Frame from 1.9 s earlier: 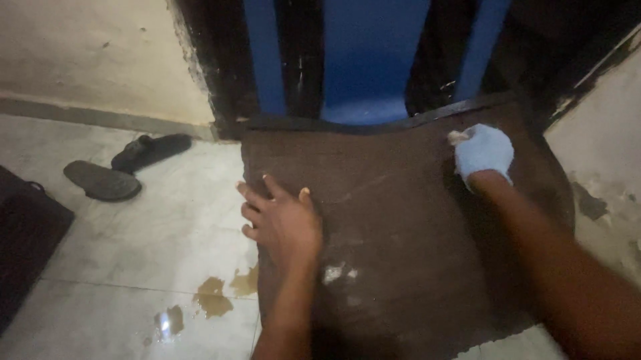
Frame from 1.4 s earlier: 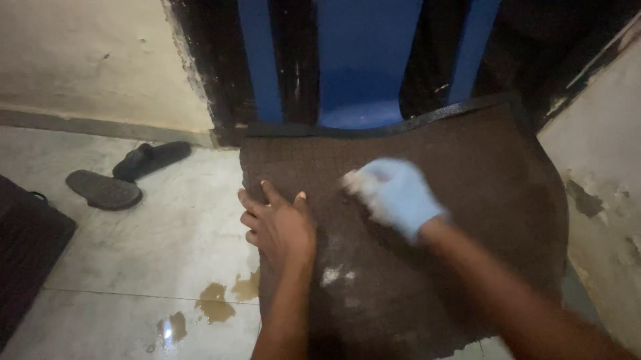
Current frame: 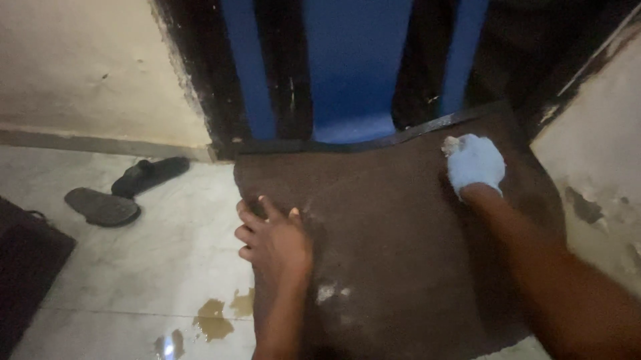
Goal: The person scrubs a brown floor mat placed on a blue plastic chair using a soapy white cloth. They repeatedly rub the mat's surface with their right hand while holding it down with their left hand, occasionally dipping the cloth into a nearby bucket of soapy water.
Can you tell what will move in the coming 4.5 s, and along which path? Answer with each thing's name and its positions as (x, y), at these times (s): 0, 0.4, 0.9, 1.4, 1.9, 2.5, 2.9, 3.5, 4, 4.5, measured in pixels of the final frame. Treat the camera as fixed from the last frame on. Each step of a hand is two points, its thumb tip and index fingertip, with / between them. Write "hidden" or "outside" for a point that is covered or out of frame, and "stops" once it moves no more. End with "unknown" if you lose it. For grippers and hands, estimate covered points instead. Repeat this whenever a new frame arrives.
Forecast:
frayed white scrubbing cloth: (451, 146) (324, 190) (317, 177) (311, 166) (364, 144) (345, 157) (355, 215) (350, 173) (302, 212) (326, 257)
left hand: (291, 211)/(258, 199) (296, 214)/(263, 201) (296, 216)/(263, 203) (299, 215)/(265, 202) (305, 217)/(270, 203) (302, 217)/(269, 204) (294, 210)/(270, 204) (292, 217)/(264, 204) (287, 215)/(229, 212) (287, 217)/(250, 214)
right hand: (430, 142)/(442, 157) (321, 184)/(328, 187) (324, 181)/(324, 181) (314, 168)/(324, 172) (361, 146)/(370, 155) (344, 167)/(348, 171) (337, 200)/(334, 198) (353, 169)/(354, 157) (300, 212)/(299, 199) (334, 248)/(319, 250)

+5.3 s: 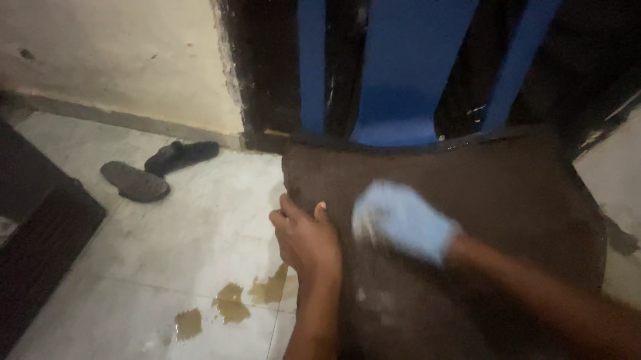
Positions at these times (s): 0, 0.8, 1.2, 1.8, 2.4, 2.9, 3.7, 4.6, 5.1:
frayed white scrubbing cloth: (367, 224) (424, 239) (388, 223) (441, 193) hidden hidden (515, 229) (396, 201) (377, 201)
left hand: (320, 206)/(282, 197) (322, 199)/(282, 187) (329, 205)/(291, 176) (343, 203)/(310, 180) (335, 203)/(311, 178) (335, 203)/(311, 179) (334, 203)/(311, 180) (365, 188)/(363, 186) (342, 191)/(327, 173)
right hand: (369, 216)/(362, 224) (417, 213)/(398, 206) (392, 252)/(388, 226) (447, 197)/(446, 201) (379, 236)/(371, 233) (392, 246)/(390, 245) (502, 226)/(530, 236) (421, 220)/(404, 172) (424, 206)/(426, 171)

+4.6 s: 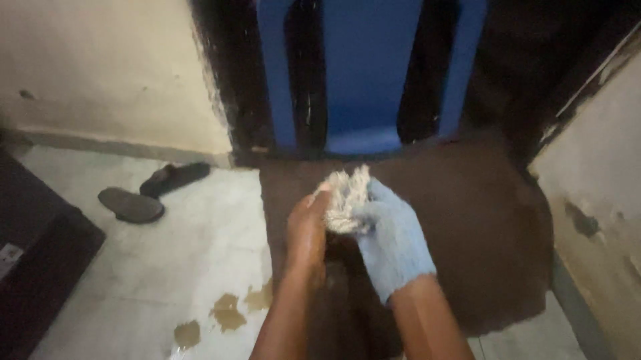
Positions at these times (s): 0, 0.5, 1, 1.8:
left hand: (321, 192)/(325, 192) (303, 196)/(291, 183) (341, 209)/(334, 196) (309, 191)/(314, 193)
right hand: (357, 210)/(344, 175) (367, 202)/(371, 175) (351, 171)/(356, 161) (361, 175)/(362, 179)

